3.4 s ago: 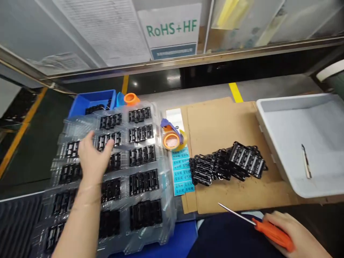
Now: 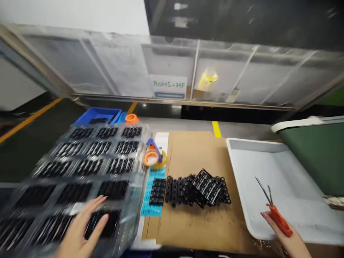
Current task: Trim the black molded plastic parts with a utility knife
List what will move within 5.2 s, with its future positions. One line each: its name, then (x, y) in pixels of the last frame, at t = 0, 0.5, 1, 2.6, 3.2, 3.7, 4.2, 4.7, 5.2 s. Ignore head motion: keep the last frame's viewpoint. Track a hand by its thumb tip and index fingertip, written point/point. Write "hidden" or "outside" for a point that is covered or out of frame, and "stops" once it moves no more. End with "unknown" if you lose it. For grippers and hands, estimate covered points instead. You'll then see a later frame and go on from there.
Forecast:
orange-handled screwdriver: (274, 211) hidden hidden hidden hidden hidden hidden hidden (281, 234)
clear tray full of black parts: (83, 179) (83, 179) (86, 191) (57, 210) hidden outside outside outside outside
left hand: (105, 217)/(106, 201) outside outside/(110, 247) unknown

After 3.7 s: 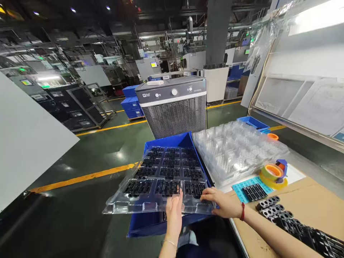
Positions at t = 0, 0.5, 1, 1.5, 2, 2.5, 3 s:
clear tray full of black parts: (164, 178) (171, 177) (176, 177) (183, 185) stops
right hand: (214, 212)/(199, 201) (219, 207)/(215, 203) (231, 233)/(229, 232) outside outside outside outside

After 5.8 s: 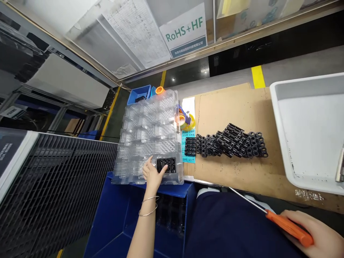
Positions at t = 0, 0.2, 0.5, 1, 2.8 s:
orange-handled screwdriver: hidden (273, 216) (282, 218) (281, 229) (272, 214)
black molded plastic part: (235, 137) (235, 137) (233, 135) (208, 175) (166, 144)
left hand: (164, 163)/(153, 157) (168, 159)/(155, 150) (237, 145)/(224, 123) (211, 173)/(213, 169) (177, 151)/(170, 140)

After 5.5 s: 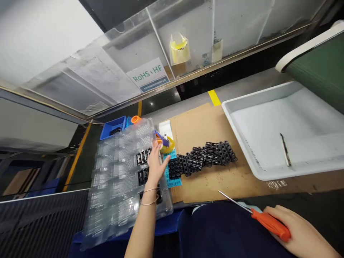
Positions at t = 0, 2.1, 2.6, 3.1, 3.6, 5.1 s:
orange-handled screwdriver: (258, 216) hidden hidden (251, 219) (252, 216) hidden
black molded plastic part: (213, 153) (190, 195) (142, 144) (141, 141) stops
black molded plastic part: (197, 158) (197, 158) (197, 158) (197, 158) (194, 170) (161, 158)
left hand: (171, 155)/(164, 145) (189, 181)/(191, 185) (145, 147)/(145, 142) (178, 146)/(172, 136) (198, 165)/(198, 156) (159, 152)/(159, 149)

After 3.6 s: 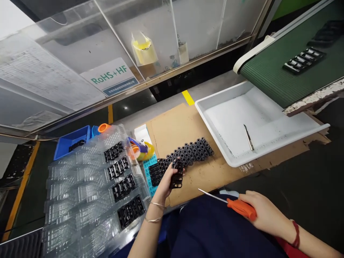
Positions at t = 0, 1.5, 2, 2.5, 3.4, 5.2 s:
orange-handled screwdriver: (230, 204) hidden hidden (230, 197) (231, 197) hidden
black molded plastic part: (176, 173) (138, 168) (107, 139) (114, 151) stops
black molded plastic part: (156, 174) (156, 174) (156, 174) (156, 174) (156, 174) (181, 189)
left hand: (178, 168)/(178, 158) (135, 163)/(135, 159) (120, 142)/(114, 136) (131, 153)/(121, 145) (163, 171)/(158, 166) (180, 172)/(182, 174)

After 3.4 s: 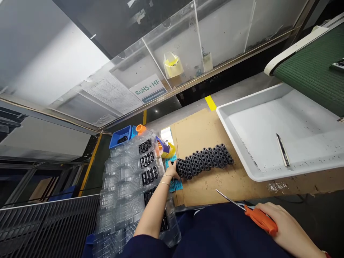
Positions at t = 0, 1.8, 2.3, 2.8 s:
orange-handled screwdriver: (250, 212) hidden hidden (239, 212)
black molded plastic part: (175, 171) (195, 189) (123, 154) (127, 157)
left hand: (181, 169)/(178, 164) (196, 173)/(198, 175) (127, 153)/(125, 151) (174, 156)/(172, 150)

